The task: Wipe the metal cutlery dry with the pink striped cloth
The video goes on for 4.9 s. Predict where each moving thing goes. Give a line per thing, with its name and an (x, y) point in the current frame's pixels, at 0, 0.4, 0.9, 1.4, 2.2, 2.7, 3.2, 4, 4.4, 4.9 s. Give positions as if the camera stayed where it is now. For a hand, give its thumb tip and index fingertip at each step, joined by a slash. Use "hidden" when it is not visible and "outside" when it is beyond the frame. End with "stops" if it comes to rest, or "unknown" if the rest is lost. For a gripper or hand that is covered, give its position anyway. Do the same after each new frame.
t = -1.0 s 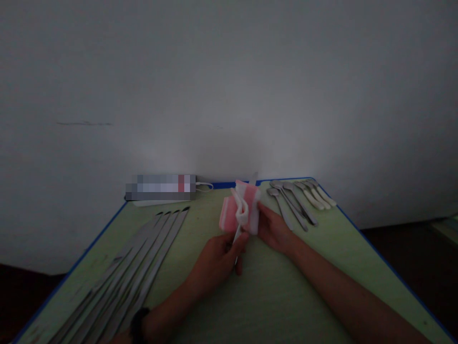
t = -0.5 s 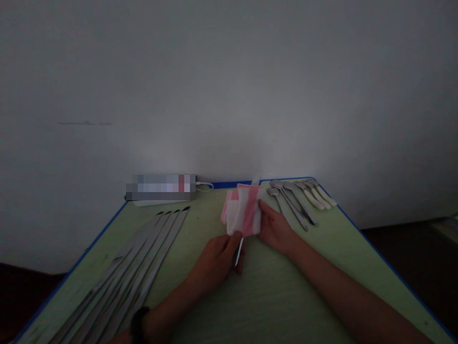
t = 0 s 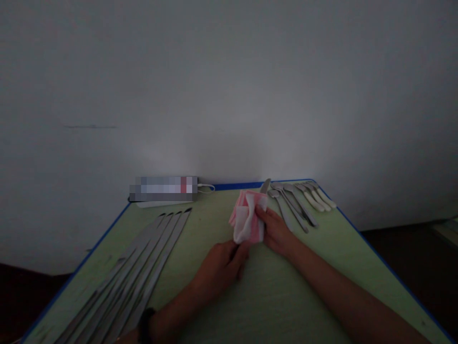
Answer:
pink and white striped cloth: (248, 216) (235, 205) (262, 163) (275, 173) (254, 182) (297, 171) (308, 172) (270, 195) (287, 185) (250, 173)
metal table knife: (250, 223) (241, 221) (226, 192) (239, 202) (237, 212) (246, 199) (247, 201) (252, 202) (254, 208) (257, 181)
left hand: (248, 242)/(243, 267) (241, 237)/(239, 260) (204, 207)/(203, 222) (213, 222)/(210, 236) (227, 229)/(220, 245) (213, 227)/(215, 226) (209, 230)/(216, 238) (233, 238)/(235, 247) (237, 271)/(237, 268) (254, 219)/(247, 243)
right hand: (256, 207)/(249, 209) (243, 193)/(238, 198) (274, 154)/(267, 153) (286, 161)/(276, 164) (271, 170)/(255, 170) (309, 158)/(300, 155) (316, 150)/(303, 159) (293, 170)/(256, 186) (288, 163)/(275, 171) (259, 171)/(236, 180)

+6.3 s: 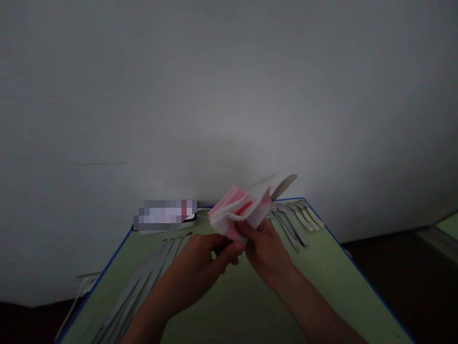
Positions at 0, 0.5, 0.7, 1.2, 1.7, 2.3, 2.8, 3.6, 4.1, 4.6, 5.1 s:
pink and white striped cloth: (239, 214) (237, 211) (240, 214) (283, 193) (243, 210) (268, 198) (274, 194) (262, 201) (257, 202) (262, 200) (256, 203)
metal table knife: (258, 212) (258, 212) (258, 214) (257, 230) (250, 223) (253, 229) (254, 225) (246, 229) (242, 230) stops
left hand: (240, 245)/(238, 264) (241, 238)/(235, 261) (243, 244)/(233, 270) (235, 259)/(226, 288) (245, 247)/(237, 270) (238, 251)/(241, 256) (233, 251)/(233, 258) (233, 244)/(228, 259) (235, 243)/(230, 260) (234, 243)/(221, 264) (238, 243)/(228, 260)
right hand: (239, 220)/(234, 225) (245, 214)/(237, 226) (254, 206)/(243, 213) (293, 189)/(286, 187) (257, 211)/(245, 220) (275, 198)/(266, 199) (281, 192)/(274, 190) (272, 198)/(261, 190) (277, 195)/(261, 185) (284, 194)/(272, 183) (279, 198)/(269, 185)

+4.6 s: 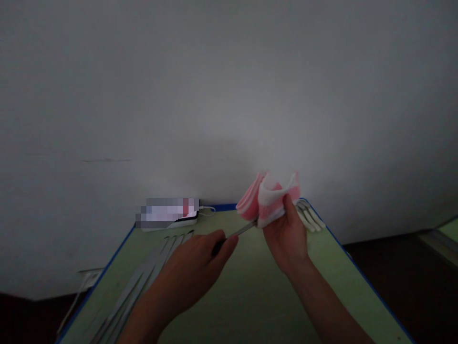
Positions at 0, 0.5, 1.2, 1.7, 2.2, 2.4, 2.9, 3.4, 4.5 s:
pink and white striped cloth: (266, 199) (260, 201) (267, 202) (265, 206) (266, 207) (266, 207) (266, 208) stops
right hand: (287, 193)/(276, 182) (283, 197)/(273, 184) (279, 204)/(272, 185) (277, 203)/(271, 188) (278, 198)/(271, 185) (278, 198)/(271, 184) (280, 197)/(269, 184) (279, 196)/(269, 182) (275, 202)/(266, 191)

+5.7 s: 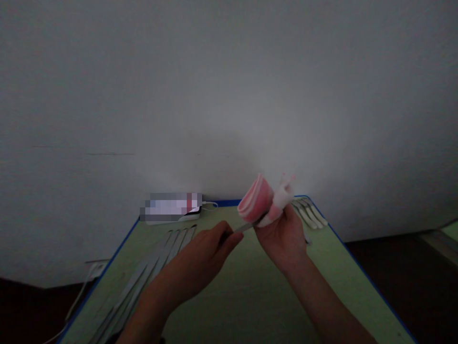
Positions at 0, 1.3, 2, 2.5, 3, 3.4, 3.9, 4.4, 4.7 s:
pink and white striped cloth: (265, 201) (264, 206) (254, 203) (263, 196) (253, 207) (244, 211) (290, 190) (248, 206) (290, 190)
metal table knife: (245, 226) (231, 213) (242, 234) (260, 212) (266, 212) (259, 215) (260, 225) (254, 219) (255, 236)
left hand: (242, 236)/(234, 248) (228, 220)/(229, 239) (244, 242)/(241, 258) (238, 234)/(234, 253) (250, 253)/(247, 268) (250, 240)/(242, 268) (232, 248)/(225, 274) (249, 241)/(246, 254) (244, 261)/(235, 271)
right hand: (280, 195)/(276, 185) (273, 195)/(267, 192) (263, 200)/(259, 199) (273, 196)/(267, 193) (261, 202)/(253, 198) (257, 208)/(239, 220) (300, 187)/(292, 183) (261, 205)/(247, 213) (298, 188)/(287, 185)

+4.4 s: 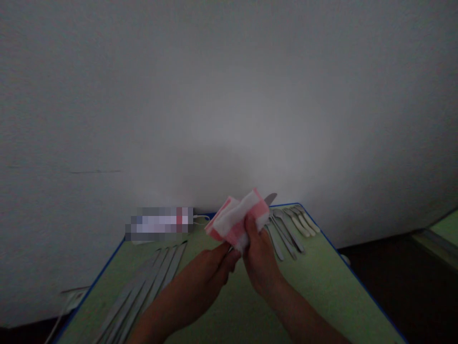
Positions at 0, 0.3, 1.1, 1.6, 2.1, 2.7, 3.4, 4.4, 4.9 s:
pink and white striped cloth: (237, 219) (278, 200) (270, 205) (241, 219) (246, 213) (239, 221) (238, 222) (237, 237) (248, 219)
metal table knife: (243, 232) (244, 250) (245, 242) (246, 237) (236, 232) (236, 238) (235, 235) (238, 244) (241, 235)
left hand: (238, 256)/(236, 270) (232, 278)/(224, 289) unknown
right hand: (249, 218)/(236, 227) (285, 198)/(275, 196) (279, 201)/(262, 198) (248, 217)/(235, 224) (257, 206)/(249, 202) (243, 216)/(238, 211) (249, 211)/(244, 205) (251, 215)/(241, 228) (262, 203)/(253, 205)

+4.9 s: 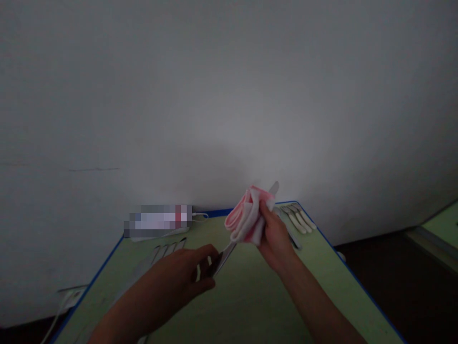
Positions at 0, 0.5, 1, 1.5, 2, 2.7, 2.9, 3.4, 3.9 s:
pink and white striped cloth: (248, 216) (244, 221) (265, 210) (236, 227) (276, 205) (260, 211) (273, 204) (245, 219) (224, 243)
metal table knife: (242, 231) (243, 235) (244, 238) (243, 231) (250, 234) (250, 232) (243, 233) (248, 222) (233, 234)
right hand: (262, 200)/(253, 202) (255, 207)/(250, 207) (271, 199)/(267, 195) (249, 214)/(238, 217) (288, 198)/(274, 197) (274, 200)/(263, 201) (287, 196)/(274, 197) (260, 211)/(246, 217) (229, 231)/(221, 239)

